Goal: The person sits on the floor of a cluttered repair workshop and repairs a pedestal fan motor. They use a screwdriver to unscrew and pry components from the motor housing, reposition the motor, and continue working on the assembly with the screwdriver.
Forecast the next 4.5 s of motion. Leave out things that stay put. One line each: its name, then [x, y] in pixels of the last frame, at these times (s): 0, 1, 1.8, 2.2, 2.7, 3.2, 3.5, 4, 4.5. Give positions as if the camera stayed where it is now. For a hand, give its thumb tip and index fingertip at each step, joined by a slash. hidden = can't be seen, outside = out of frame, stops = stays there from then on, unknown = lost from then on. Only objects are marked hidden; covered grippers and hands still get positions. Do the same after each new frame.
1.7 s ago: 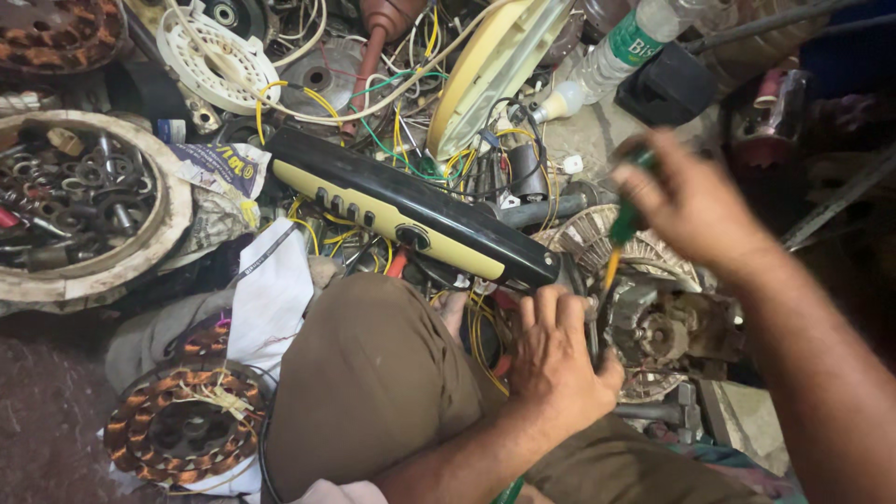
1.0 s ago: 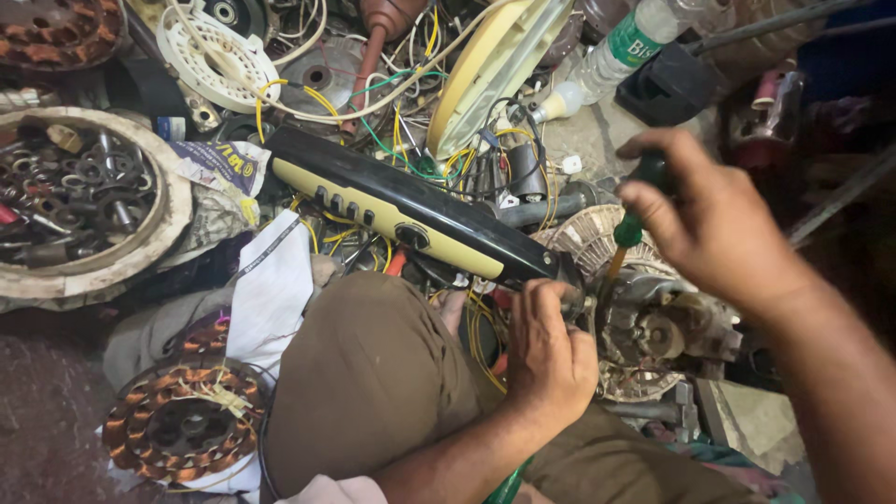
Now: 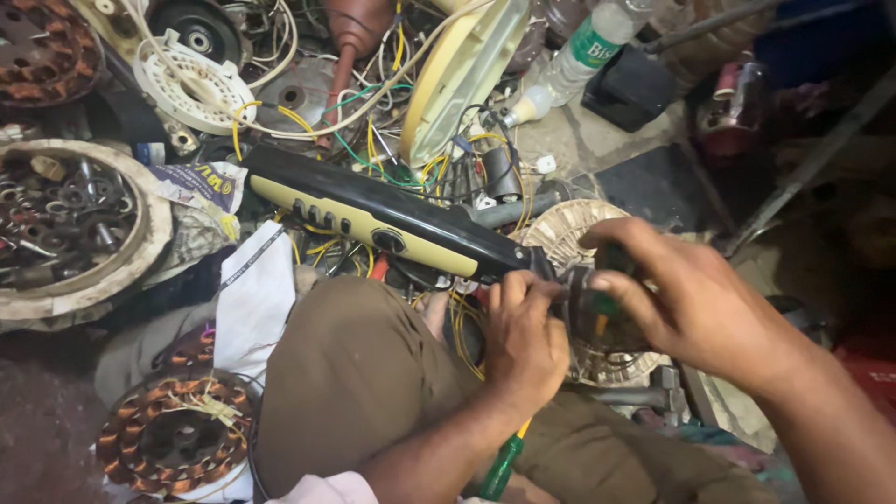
green-handled screwdriver with yellow shaft: [605, 297] [800, 477] [692, 448] [734, 449] [720, 447] [752, 449] [795, 448] [740, 443] [726, 402]
fan motor with black and cream control column: [462, 248] [464, 266] [464, 263] [459, 257] [466, 262] [469, 260] [469, 260] [474, 267] [476, 268]
left hand: [550, 319]/[559, 289] [582, 360]/[569, 349] [578, 354]/[572, 335] [540, 295]/[530, 276] [591, 348]/[594, 307] [605, 355]/[585, 292] [594, 372]/[587, 345] [592, 372]/[599, 354] [610, 404]/[620, 381]
right hand: [606, 281]/[610, 228] outside [751, 465]/[743, 460] [803, 477]/[785, 474] [778, 479]/[784, 476] [823, 490]/[820, 492] [874, 501]/[871, 498] [738, 481]/[773, 474] [729, 417]/[772, 404]

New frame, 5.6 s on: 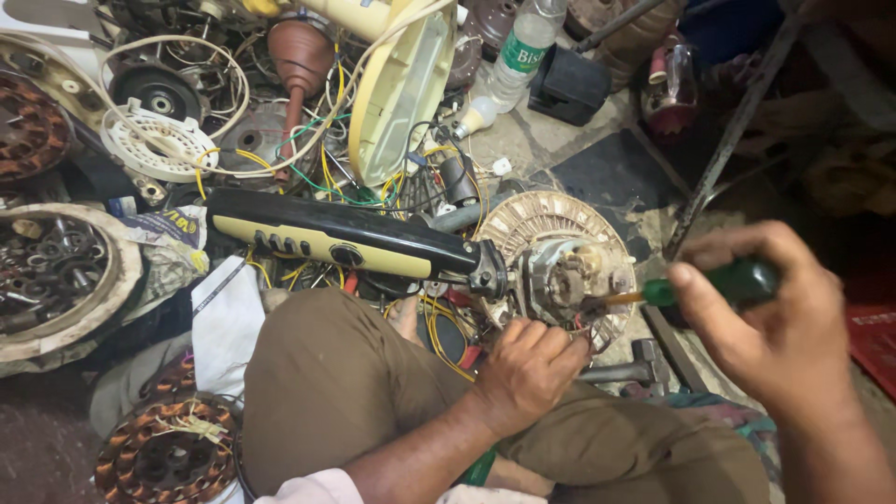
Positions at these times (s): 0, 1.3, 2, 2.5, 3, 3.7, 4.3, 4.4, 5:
green-handled screwdriver with yellow shaft: [661, 293] [661, 322] [656, 318] [670, 317] [652, 340] [645, 336] [750, 374] [762, 390] [706, 387]
fan motor with black and cream control column: [423, 252] [423, 254] [423, 253] [424, 253] [423, 254] [425, 254] [437, 257] [438, 260] [444, 266]
left hand: [578, 364]/[584, 346] [578, 365]/[581, 348] [577, 364]/[580, 345] [579, 363]/[582, 343] [577, 363]/[580, 345] [577, 362]/[579, 346] [538, 343]/[568, 313] [544, 342]/[577, 311] [554, 340]/[562, 325]
right hand: [667, 273]/[695, 260] [671, 330]/[714, 321] [657, 322]/[698, 314] [687, 311]/[731, 314] [670, 332]/[704, 322] [666, 327]/[704, 321] [815, 382]/[862, 382] [831, 399]/[867, 410] [746, 397]/[786, 407]

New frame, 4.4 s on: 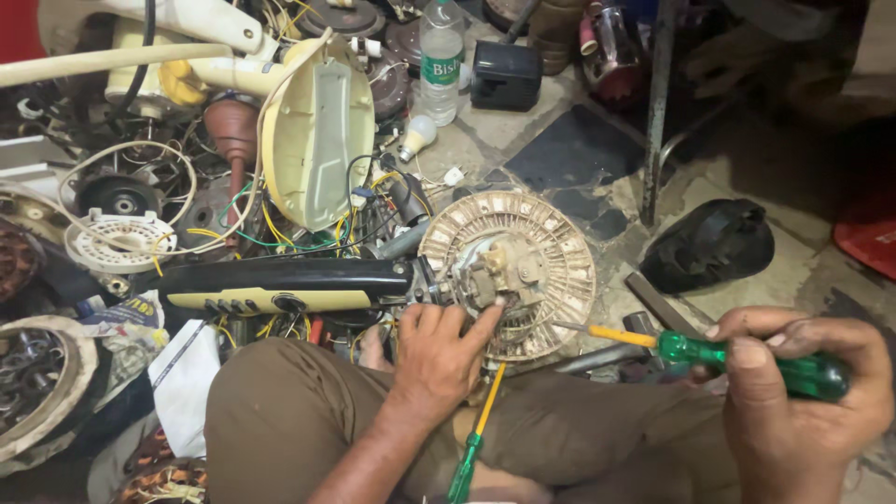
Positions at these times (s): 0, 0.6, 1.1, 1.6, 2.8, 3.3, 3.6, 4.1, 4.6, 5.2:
green-handled screwdriver with yellow shaft: [675, 347] [630, 355] [609, 348] [627, 349] [552, 301] [570, 373] [578, 386] [558, 396] [555, 342] [572, 350]
fan motor with black and cream control column: [364, 284] [372, 290] [370, 287] [366, 290] [355, 301] [356, 299] [375, 303] [388, 302] stops
left hand: [477, 341]/[498, 304] [481, 338]/[482, 322] [502, 326]/[495, 318] [483, 323]/[474, 316] [477, 320]/[453, 255] [480, 315]/[448, 251] [504, 335]/[487, 303] [550, 352]/[527, 301] [551, 351]/[530, 300] [542, 339]/[525, 303]
right hand: [739, 342]/[783, 346] [672, 357]/[713, 358] [668, 342]/[668, 343] [688, 346]/[690, 344] [559, 305]/[593, 293] [582, 400]/[604, 384] [608, 429]/[612, 403] [589, 435]/[580, 405] [580, 389]/[577, 355] [596, 394]/[589, 364]

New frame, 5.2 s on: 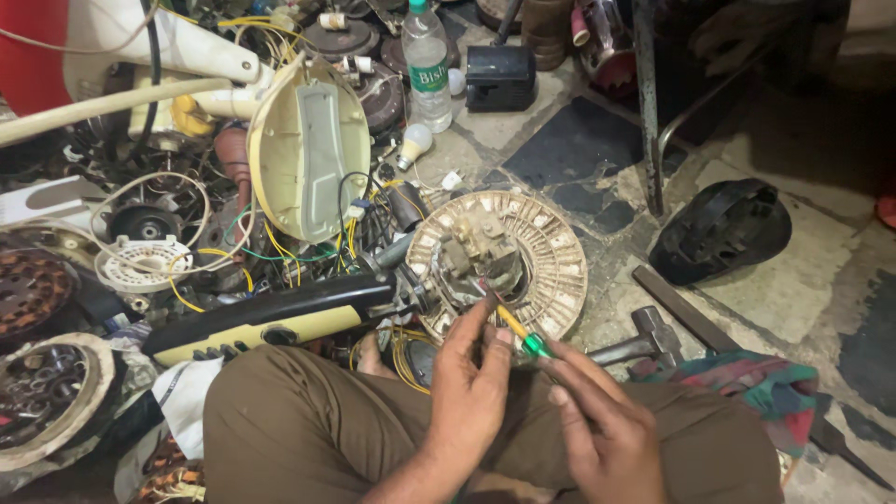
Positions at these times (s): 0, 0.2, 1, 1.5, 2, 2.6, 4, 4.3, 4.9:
green-handled screwdriver with yellow shaft: [535, 344] [524, 345] [520, 343] [522, 337] [507, 342] [508, 342] [640, 318] [632, 321] [621, 322]
fan motor with black and cream control column: [350, 301] [349, 300] [343, 301] [345, 302] [342, 301] [338, 300] [345, 304] [346, 304] [323, 306]
left hand: [504, 334]/[492, 299] [503, 332]/[490, 301] [498, 330]/[493, 299] [496, 337]/[487, 306] [452, 294]/[436, 274] [446, 288]/[430, 260] [439, 272]/[439, 260] [461, 315]/[456, 305] [428, 272]/[412, 253]
right hand: [560, 388]/[551, 358] [544, 404]/[535, 366] [535, 392]/[530, 366] [550, 385]/[540, 360] [531, 396]/[518, 365] [521, 394]/[513, 362] [662, 345]/[656, 314] [648, 357]/[649, 323] [687, 334]/[683, 328]

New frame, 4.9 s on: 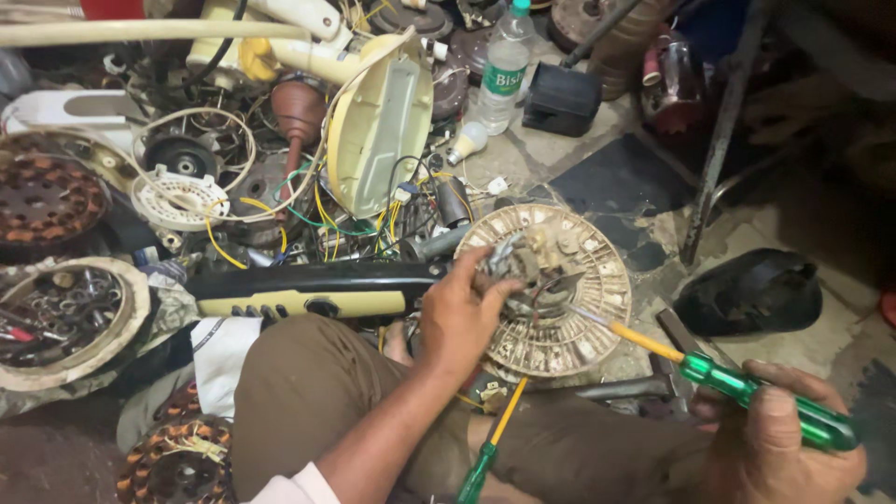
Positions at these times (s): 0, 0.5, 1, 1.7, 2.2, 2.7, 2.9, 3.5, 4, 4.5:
green-handled screwdriver with yellow shaft: [700, 370] [582, 284] [564, 280] [595, 305] [598, 318] [669, 284] [660, 255] [674, 278] [662, 354] [608, 346]
fan motor with black and cream control column: [392, 290] [396, 288] [394, 286] [390, 285] [390, 285] [390, 285] [390, 285] [389, 288] [399, 291] [400, 272]
left hand: [499, 279]/[486, 256] [518, 330]/[524, 325] [522, 325]/[521, 317] [508, 326]/[525, 333] [534, 339]/[538, 330] [508, 315]/[498, 317] [502, 310]/[496, 292] [514, 278]/[505, 265] [554, 309]/[509, 202] [533, 245]/[505, 205]
right hand: [777, 397]/[762, 388] [606, 283]/[658, 237] [581, 274]/[624, 230] [642, 278]/[688, 248] [644, 303]/[687, 267] [732, 286]/[799, 258] [682, 260]/[751, 227] [722, 286]/[789, 270] [706, 371]/[685, 366] [585, 350]/[591, 317]

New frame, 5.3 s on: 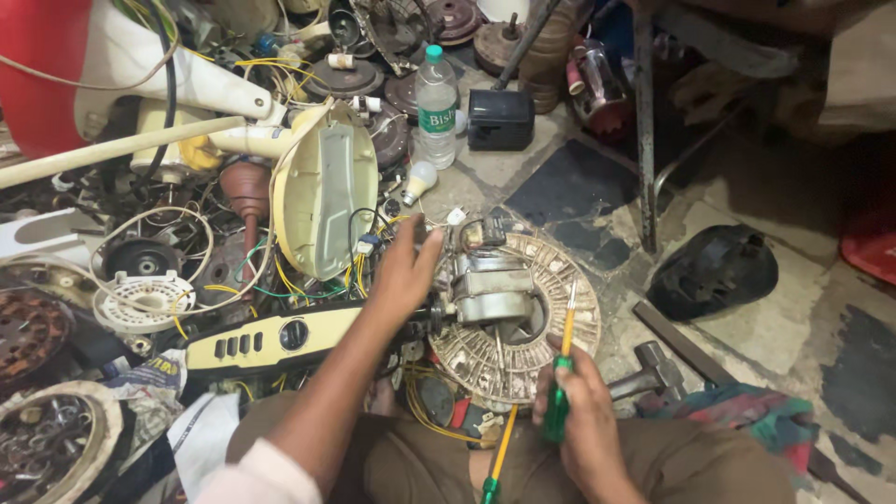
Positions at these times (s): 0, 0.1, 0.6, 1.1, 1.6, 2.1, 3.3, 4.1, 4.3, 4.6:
green-handled screwdriver with yellow shaft: [563, 365] [540, 391] [484, 373] [481, 359] [492, 358] [494, 343] [523, 360] stops
left hand: [446, 233]/[426, 218] [443, 274]/[428, 241] [458, 298]/[452, 239] [458, 300]/[459, 242] [473, 310]/[462, 247] [473, 303]/[459, 248] [467, 258]/[474, 253] [464, 258]/[472, 251] [466, 259]/[474, 252] [465, 255]/[466, 246]
right hand: [560, 372]/[550, 343] [535, 401]/[539, 371] [490, 374]/[477, 362] [480, 361]/[464, 356] [498, 348]/[473, 344] [500, 349]/[491, 324] [538, 364]/[524, 361] [538, 365]/[539, 354] [540, 370]/[536, 354] [542, 361]/[533, 354]

